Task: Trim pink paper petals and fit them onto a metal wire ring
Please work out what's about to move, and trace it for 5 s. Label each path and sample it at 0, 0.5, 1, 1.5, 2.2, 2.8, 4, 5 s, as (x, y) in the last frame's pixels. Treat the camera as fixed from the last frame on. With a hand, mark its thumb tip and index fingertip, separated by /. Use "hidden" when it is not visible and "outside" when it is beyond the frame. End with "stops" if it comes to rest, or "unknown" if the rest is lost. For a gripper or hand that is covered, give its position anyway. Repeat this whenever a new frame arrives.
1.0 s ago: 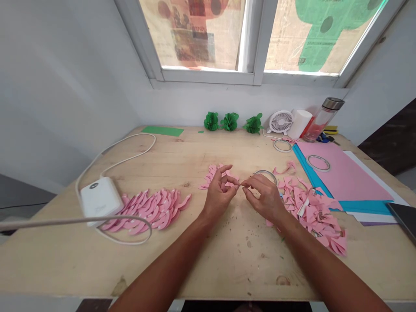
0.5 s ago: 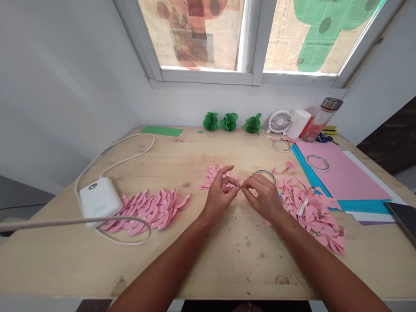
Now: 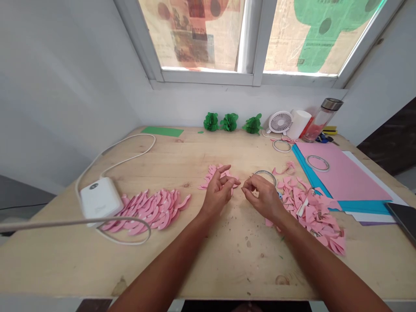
pink paper petals: (228, 185) (227, 212) (231, 216) (235, 210) (239, 200) stops
thin metal wire: (241, 188) (237, 193) (234, 197) (238, 192) (243, 187) stops
left hand: (236, 180)/(232, 167) (229, 175)/(241, 172) (234, 178)/(245, 176) (239, 180)/(241, 172) (243, 188)/(231, 165) stops
right hand: (246, 189)/(246, 192) (242, 192)/(243, 197) (237, 198)/(238, 202) (241, 192)/(242, 195) (246, 185)/(246, 187) (245, 186)/(246, 187) (249, 184)/(248, 187) (246, 185)/(247, 190)

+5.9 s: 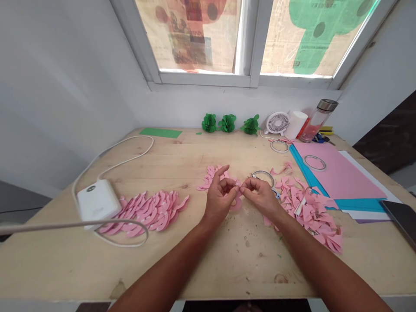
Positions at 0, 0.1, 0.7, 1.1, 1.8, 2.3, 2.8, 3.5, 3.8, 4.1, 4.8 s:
pink paper petals: (237, 199) (237, 199) (235, 209) (236, 210) (235, 200) (232, 198) (239, 193) (238, 188) stops
thin metal wire: (240, 188) (240, 188) (247, 178) (246, 178) (246, 181) (237, 190) (240, 184) stops
left hand: (240, 188)/(229, 167) (240, 188)/(229, 167) (241, 193)/(241, 175) (244, 197)/(246, 179) (238, 186)/(231, 171) (236, 185)/(229, 171) (239, 186)/(238, 183) (239, 186)/(238, 189) stops
right hand: (242, 189)/(243, 193) (241, 190)/(243, 193) (250, 178)/(248, 179) (249, 179)/(248, 179) (249, 179)/(250, 181) (239, 192)/(238, 195) (244, 187)/(243, 189) stops

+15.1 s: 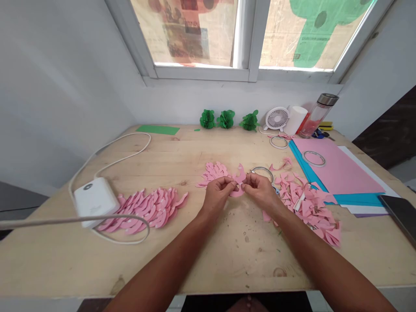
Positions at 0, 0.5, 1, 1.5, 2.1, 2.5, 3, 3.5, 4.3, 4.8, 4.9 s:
right hand: (242, 186)/(244, 188) (243, 182)/(246, 187) (244, 180)/(245, 184) (243, 181)/(246, 185) (243, 182)/(246, 186) (243, 182)/(247, 187) (241, 180)/(248, 188) (241, 180)/(248, 187) (248, 176)/(249, 182) (271, 169)/(269, 171) (271, 170)/(269, 171)

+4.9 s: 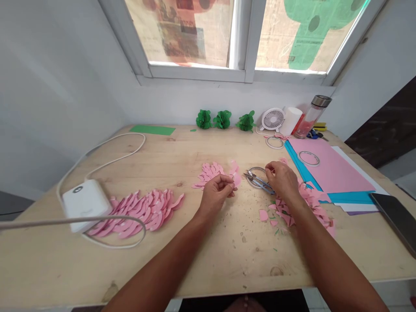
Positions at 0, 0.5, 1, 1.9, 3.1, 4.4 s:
small metal pliers: (259, 182) (254, 177) (251, 177) stops
right hand: (268, 170)/(265, 171) (256, 176)/(251, 174) stops

